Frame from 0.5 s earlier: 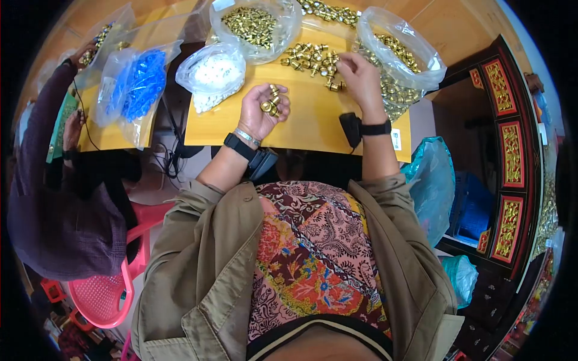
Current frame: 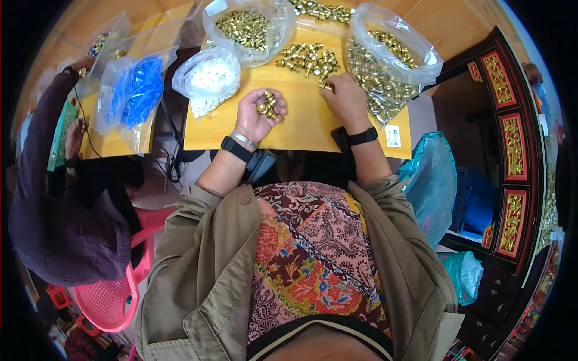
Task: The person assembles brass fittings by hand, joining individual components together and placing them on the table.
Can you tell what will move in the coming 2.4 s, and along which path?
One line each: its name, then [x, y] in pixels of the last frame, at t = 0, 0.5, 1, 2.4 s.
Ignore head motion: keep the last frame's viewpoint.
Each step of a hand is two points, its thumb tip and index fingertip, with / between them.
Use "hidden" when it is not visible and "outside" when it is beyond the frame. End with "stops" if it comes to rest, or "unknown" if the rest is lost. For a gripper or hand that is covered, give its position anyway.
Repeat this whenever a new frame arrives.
handful of brass fittings: [266, 105] [338, 25] hidden hidden
single brass fitting: [324, 84] hidden hidden [301, 91]
left hand: [263, 88]/[276, 95] [337, 4]/[350, 14] [361, 1]/[371, 12] [292, 84]/[305, 89]
right hand: [325, 91]/[331, 86] [314, 95]/[322, 93] [321, 88]/[325, 80] [298, 99]/[301, 88]

